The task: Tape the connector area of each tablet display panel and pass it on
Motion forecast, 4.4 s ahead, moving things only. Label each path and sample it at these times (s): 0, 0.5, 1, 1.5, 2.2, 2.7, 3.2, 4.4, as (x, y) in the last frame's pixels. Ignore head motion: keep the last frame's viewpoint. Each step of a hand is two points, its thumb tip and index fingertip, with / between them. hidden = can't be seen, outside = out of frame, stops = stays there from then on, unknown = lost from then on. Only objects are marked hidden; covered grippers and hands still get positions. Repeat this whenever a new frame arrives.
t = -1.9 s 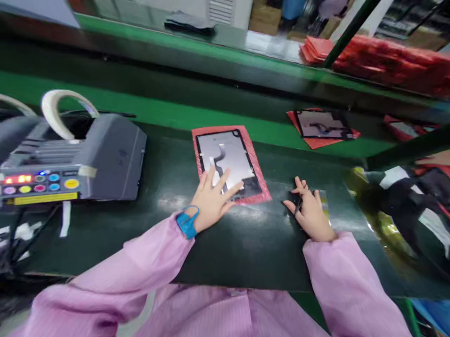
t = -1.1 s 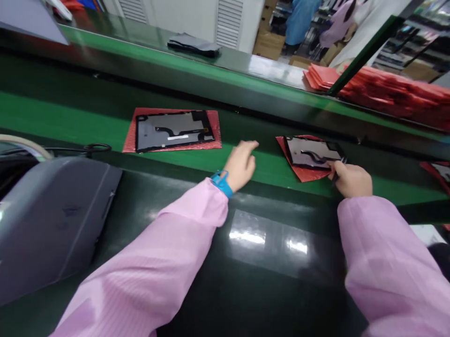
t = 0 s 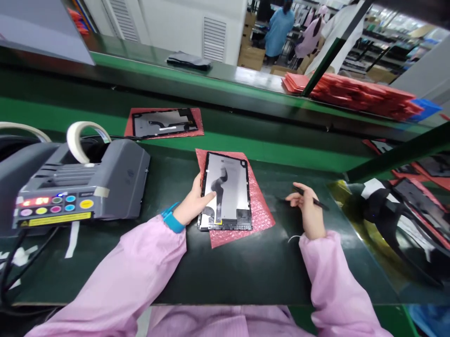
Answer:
black tweezers: (309, 200) (322, 197) (322, 198) (319, 196) (321, 197) (289, 213) (259, 240) (255, 242)
small yellow tape piece: hidden hidden hidden hidden (297, 198) (262, 200) (229, 227) (228, 226)
left hand: (215, 192)/(206, 170) (227, 205)/(231, 183) (228, 206)/(230, 185) (229, 206)/(230, 187) (229, 206)/(230, 188) (229, 206)/(229, 185) (214, 228)/(229, 223) (214, 226)/(230, 218)
right hand: (304, 189)/(293, 186) (305, 187)/(312, 194) (304, 186)/(312, 194) (302, 185)/(309, 193) (303, 186)/(310, 194) (270, 200)/(279, 208) (239, 227)/(248, 236) (235, 227)/(245, 235)

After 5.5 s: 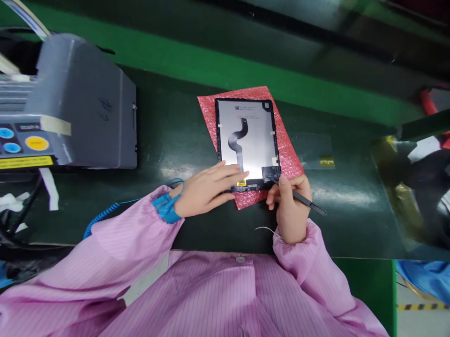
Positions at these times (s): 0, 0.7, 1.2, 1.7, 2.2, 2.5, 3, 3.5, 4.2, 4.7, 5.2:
tablet display panel: (247, 144) (247, 144) (247, 144) (247, 144) (247, 144) (247, 144) (252, 147) (198, 51) (165, 34) stops
red bubble-wrap sleeve: (250, 147) (250, 147) (250, 147) (250, 147) (250, 147) (250, 147) (263, 147) (215, 37) outside stops
tablet display panel: hidden hidden hidden (444, 85) (444, 85) (444, 85) (444, 85) (444, 85) (422, 60) (401, 67) hidden
red bubble-wrap sleeve: hidden hidden (429, 95) (429, 95) (429, 95) (429, 95) (429, 95) (429, 95) (398, 73) hidden hidden
black tweezers: (301, 198) (310, 217) (312, 226) (296, 161) (254, 140) (250, 135) (309, 167) (338, 190) (356, 90) hidden (379, 177)
white tape strip: (50, 189) (50, 189) (115, 198) (247, 164) (230, 155) (231, 154) (175, 49) stops
left hand: (233, 194)/(247, 178) (125, 199)/(163, 198) (118, 219)/(132, 220) (235, 203)/(246, 190) (225, 174)/(231, 163) (226, 171)/(231, 158) (246, 193)/(260, 171) (234, 78)/(222, 51) (245, 101)/(249, 85) (324, 118)/outside (235, 176)/(176, 91)
right hand: (283, 177)/(288, 189) (296, 190)/(283, 196) (295, 200)/(283, 204) (249, 163)/(279, 156) (225, 145)/(247, 139) (224, 137)/(247, 128) (299, 159)/(307, 158) (331, 183)/(334, 185) (367, 81)/(369, 80) unknown

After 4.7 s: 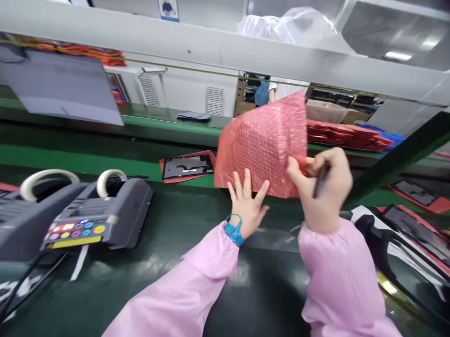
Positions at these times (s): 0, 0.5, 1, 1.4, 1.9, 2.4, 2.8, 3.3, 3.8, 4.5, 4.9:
tablet display panel: (275, 184) (194, 217) (226, 249) (208, 259) (210, 255) stops
red bubble-wrap sleeve: (264, 148) (145, 171) (206, 276) (207, 261) stops
black tweezers: (321, 180) (262, 235) (277, 268) (241, 273) (278, 258) (253, 258) (286, 234) (283, 234) (246, 294) (240, 302) (240, 302)
clear plastic backing sheet: (274, 240) (274, 240) (274, 240) (274, 240) (274, 238) (250, 239) (252, 234) stops
small yellow tape piece: hidden hidden hidden hidden hidden hidden hidden (261, 233) (208, 301) stops
left hand: (263, 205)/(268, 179) (189, 236)/(177, 208) (181, 253)/(179, 249) (162, 266)/(161, 250) (197, 324)/(200, 280) (197, 317)/(200, 274) (198, 316)/(206, 278) (199, 317)/(207, 279) (198, 330)/(211, 309) (197, 326)/(208, 291) (198, 324)/(207, 292)
right hand: (290, 161)/(316, 174) (245, 231)/(261, 224) (254, 265)/(272, 262) (225, 273)/(242, 268) (272, 253)/(276, 256) (241, 254)/(250, 253) (270, 227)/(277, 230) (267, 226)/(276, 233) (225, 289)/(238, 297) (216, 297)/(227, 306) (217, 298)/(227, 307)

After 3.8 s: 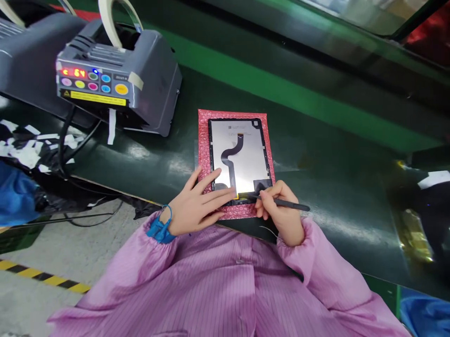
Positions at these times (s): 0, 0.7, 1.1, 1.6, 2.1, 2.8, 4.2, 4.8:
black tweezers: (281, 202) (270, 206) (269, 206) (269, 207) (293, 204) (295, 208) (251, 172) (240, 159)
white tape strip: (112, 126) (112, 126) (112, 126) (112, 126) (112, 126) (122, 129) (230, 175) (229, 173)
left hand: (222, 212)/(235, 202) (222, 209)/(234, 190) (222, 208)/(234, 190) (223, 209)/(236, 194) (227, 209)/(245, 200) (108, 136)/(133, 150) (200, 183)/(213, 180) (215, 182)/(223, 170)
right hand: (260, 192)/(268, 202) (245, 196)/(254, 205) (244, 197)/(254, 205) (244, 197)/(254, 207) (274, 187)/(279, 198) (274, 190)/(278, 200) (223, 172)/(246, 173) (219, 159)/(238, 161)

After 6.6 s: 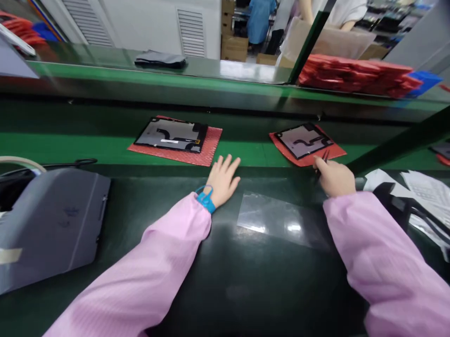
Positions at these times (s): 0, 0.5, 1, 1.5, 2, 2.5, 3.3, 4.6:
tablet display panel: (304, 140) (267, 137) (224, 190) (188, 288) (203, 271) (204, 265) stops
red bubble-wrap sleeve: (307, 146) (264, 142) (216, 201) (170, 320) (194, 284) (191, 271) stops
black tweezers: (321, 167) (285, 147) (306, 240) (247, 242) (323, 222) (312, 223) stops
left hand: (235, 178)/(237, 161) (256, 192)/(256, 175) (216, 192)/(211, 178) (167, 288)/(172, 254) (171, 252)/(161, 227) (174, 289)/(187, 257) (190, 296)/(188, 252) (193, 292)/(190, 253)
right hand: (319, 172)/(311, 167) (279, 154)/(278, 154) (288, 235)/(296, 229) (237, 243)/(238, 240) (313, 210)/(308, 212) (292, 216)/(300, 218) stops

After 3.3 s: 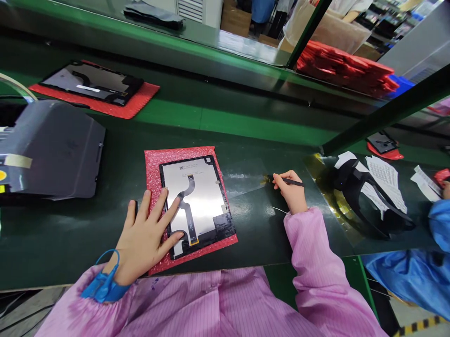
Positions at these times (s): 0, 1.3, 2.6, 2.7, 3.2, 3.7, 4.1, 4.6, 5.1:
black tweezers: (289, 181) (289, 183) (233, 266) (233, 263) (231, 261) (230, 260) (229, 260) (229, 259) (249, 245)
small yellow tape piece: hidden (266, 181) (197, 244) stops
left hand: (181, 229)/(179, 199) (183, 227)/(182, 200) (193, 260)/(198, 232) (194, 260)/(199, 231) (194, 260)/(199, 232) (195, 259)/(199, 232) (194, 259)/(198, 232) (194, 260)/(202, 246) (193, 256)/(207, 244)
right hand: (273, 173)/(280, 180) (272, 174)/(280, 180) (208, 253)/(219, 259) (208, 251)/(219, 256) (205, 252)/(217, 255) (205, 252)/(216, 254) (205, 251)/(216, 254) (205, 251)/(215, 254) (230, 232)/(242, 237)

